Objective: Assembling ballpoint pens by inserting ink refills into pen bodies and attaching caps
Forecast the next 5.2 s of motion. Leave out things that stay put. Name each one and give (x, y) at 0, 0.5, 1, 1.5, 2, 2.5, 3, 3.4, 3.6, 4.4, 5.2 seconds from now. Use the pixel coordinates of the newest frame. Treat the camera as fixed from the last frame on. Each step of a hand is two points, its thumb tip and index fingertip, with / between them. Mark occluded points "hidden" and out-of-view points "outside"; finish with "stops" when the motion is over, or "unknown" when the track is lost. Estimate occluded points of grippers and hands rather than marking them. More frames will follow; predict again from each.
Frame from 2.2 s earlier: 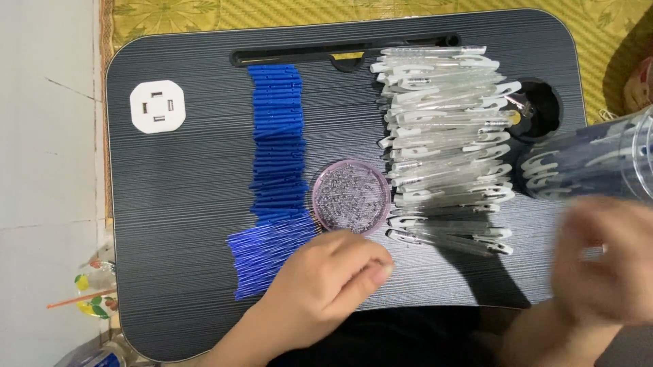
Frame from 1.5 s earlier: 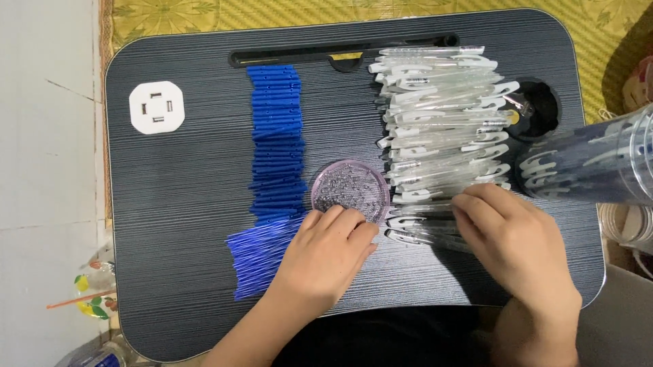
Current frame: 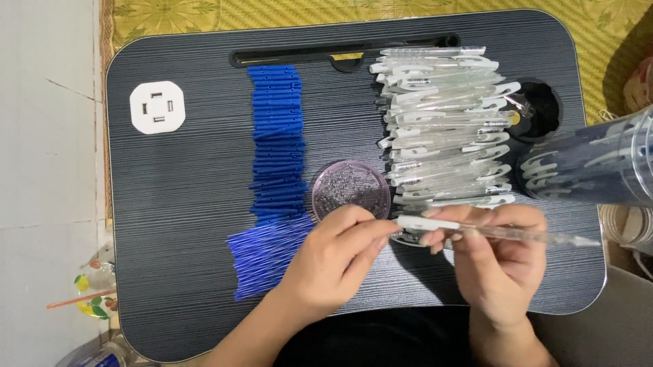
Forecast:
clear pen barrel with white clip: (495, 232) (499, 232) (482, 230) (420, 254) (509, 257) (502, 255) (496, 253) (493, 250) (494, 250) (429, 243) (423, 249)
blue ink refill: hidden hidden hidden hidden hidden hidden hidden (305, 220) (310, 222) (364, 250) hidden
left hand: (380, 239)/(395, 225) (382, 245)/(402, 218) (383, 244)/(399, 215) (390, 289)/(390, 260) (310, 221)/(302, 213) (306, 223)/(303, 225) (306, 222)/(299, 225) (303, 222)/(298, 228) (305, 222)/(304, 229) (348, 256)/(359, 239) (377, 253)/(384, 235)
right hand: (476, 234)/(488, 225) (476, 234)/(479, 226) (458, 236)/(460, 231) (434, 250)/(428, 247) (524, 243)/(500, 242) (518, 243)/(498, 239) (511, 241)/(493, 237) (509, 239)/(491, 235) (509, 238)/(492, 235) (425, 244)/(426, 242) (402, 254)/(404, 248)

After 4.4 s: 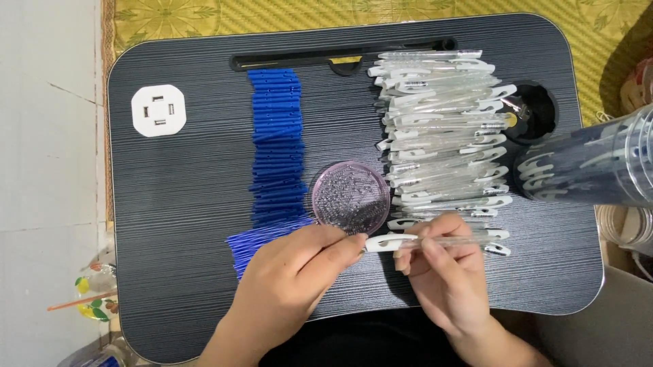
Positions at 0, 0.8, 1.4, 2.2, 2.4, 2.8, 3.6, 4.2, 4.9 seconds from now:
clear pen barrel with white clip: (428, 242) (423, 247) (443, 259) (433, 244) (484, 232) (482, 228) (477, 229) (424, 243) (449, 227)
blue ink refill: (364, 248) hidden hidden hidden hidden hidden hidden (440, 237) (458, 227)
blue plastic pen plunger: hidden hidden hidden hidden hidden hidden (274, 152) (384, 243) (381, 232)
left hand: (348, 255)/(360, 238) (377, 250)/(384, 233) (396, 276)/(417, 247) (439, 362)/(463, 364) (326, 285)/(310, 297) (271, 151)/(262, 143) (277, 157)/(271, 155) (368, 248)/(381, 239) (354, 244)/(369, 225)
right hand: (424, 243)/(425, 241) (402, 253)/(404, 247) (418, 277)/(417, 265) (445, 239)/(438, 236) (501, 227)/(485, 226) (494, 224)/(481, 221) (490, 225)/(479, 221) (432, 240)/(430, 239) (452, 227)/(452, 225)

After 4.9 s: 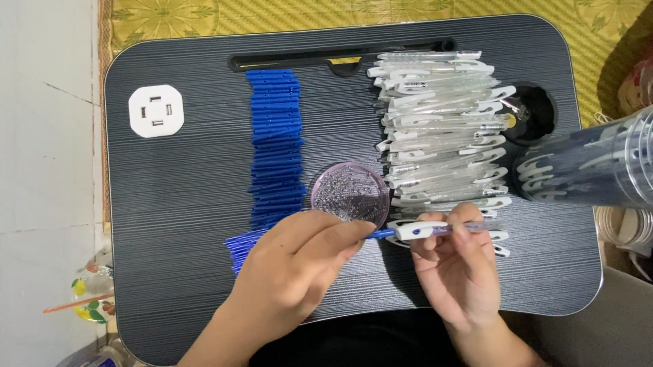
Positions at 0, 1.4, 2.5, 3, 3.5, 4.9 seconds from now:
clear pen barrel with white clip: (449, 228) (439, 270) hidden hidden hidden hidden
blue ink refill: (457, 228) (451, 273) hidden hidden hidden hidden
blue plastic pen plunger: (382, 234) (396, 266) hidden hidden hidden hidden
left hand: (354, 247)/(369, 227) (379, 262)/(370, 270) (380, 265)/(374, 280) (379, 264)/(373, 278) (374, 253)/(370, 271) (342, 229)/(366, 221)
right hand: (452, 228)/(451, 227) (437, 281)/(439, 271) unknown

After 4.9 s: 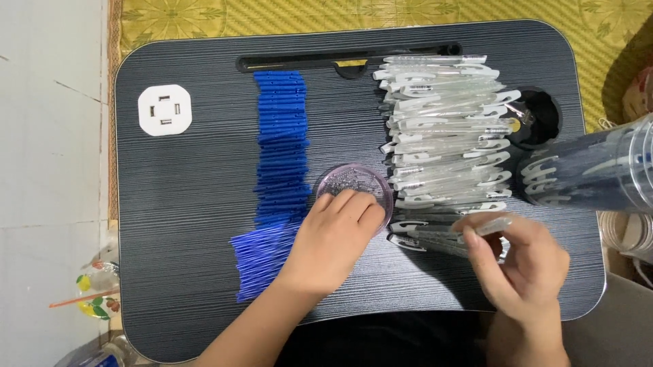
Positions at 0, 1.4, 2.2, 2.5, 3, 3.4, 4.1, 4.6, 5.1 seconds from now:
clear pen barrel with white clip: (486, 229) (438, 262) (501, 251) (484, 249) (475, 248) (477, 255) (470, 255) (386, 263) (394, 300)
small metal spring: hidden (383, 226) (382, 245) (389, 238) (395, 256) (384, 242) hidden hidden hidden
left hand: (347, 229)/(371, 222) (372, 227)/(367, 221) (392, 252)/(369, 256) (384, 241)/(383, 236) (393, 258)/(386, 255) (386, 251)/(376, 241) (386, 254)/(374, 240) (369, 268)/(356, 251) (394, 302)/(396, 264)
right hand: (469, 234)/(480, 228) (441, 276)/(415, 235) (547, 263)/(520, 252) (530, 257)/(504, 247) (526, 258)/(499, 249) (525, 265)/(502, 254) (518, 264)/(491, 255) (392, 275)/(385, 256) (390, 282)/(382, 266)

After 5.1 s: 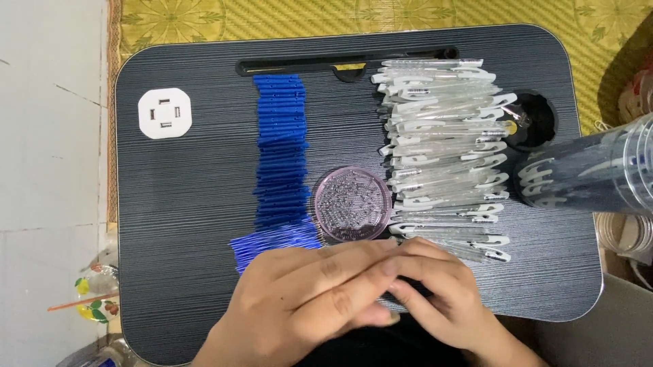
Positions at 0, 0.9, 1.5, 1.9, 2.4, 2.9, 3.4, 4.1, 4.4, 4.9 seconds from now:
clear pen barrel with white clip: (393, 304) (457, 256) stops
left hand: (394, 306)/(395, 268) (271, 207)/(269, 202) (292, 218)/(283, 203) (290, 215)/(282, 208) (278, 209)/(284, 191) (283, 231)/(292, 211) (293, 242)/(280, 245) (289, 247)/(273, 250) (286, 281)/(270, 253) (282, 266)/(267, 259)
right hand: (390, 285)/(381, 269) (418, 272)/(422, 263) (418, 272)/(423, 262) (418, 272)/(421, 262) (418, 270)/(422, 258) (420, 271)/(425, 260) (417, 271)/(421, 261) stops

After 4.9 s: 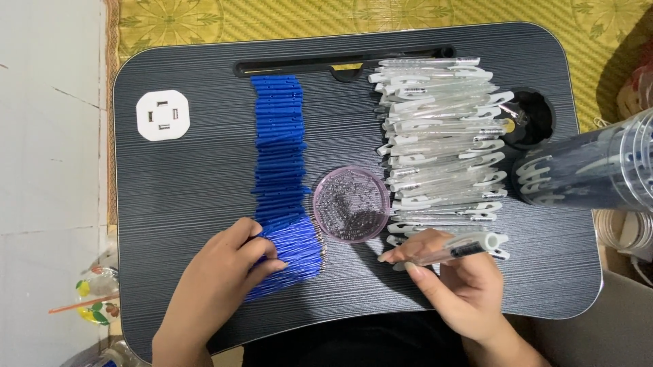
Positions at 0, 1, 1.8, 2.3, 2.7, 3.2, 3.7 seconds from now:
clear pen barrel with white clip: (451, 253) (450, 252) (450, 252) (449, 262) (410, 289) hidden hidden
blue plastic pen plunger: hidden hidden hidden (250, 228) (290, 261) (328, 287) (321, 282)
blue ink refill: hidden hidden hidden (273, 248) (324, 257) (360, 288) (356, 282)
left hand: (281, 266)/(266, 260) (280, 260)/(267, 261) (284, 270)/(266, 268) (265, 253)/(264, 242) (272, 294)/(318, 246) (319, 318)/(349, 276) (309, 316)/(336, 275)
right hand: (414, 270)/(417, 260) (416, 269)/(420, 258) (415, 269)/(418, 259) (418, 265)/(411, 265) (414, 290)/(394, 265) (390, 298)/(369, 279) (387, 279)/(373, 262)

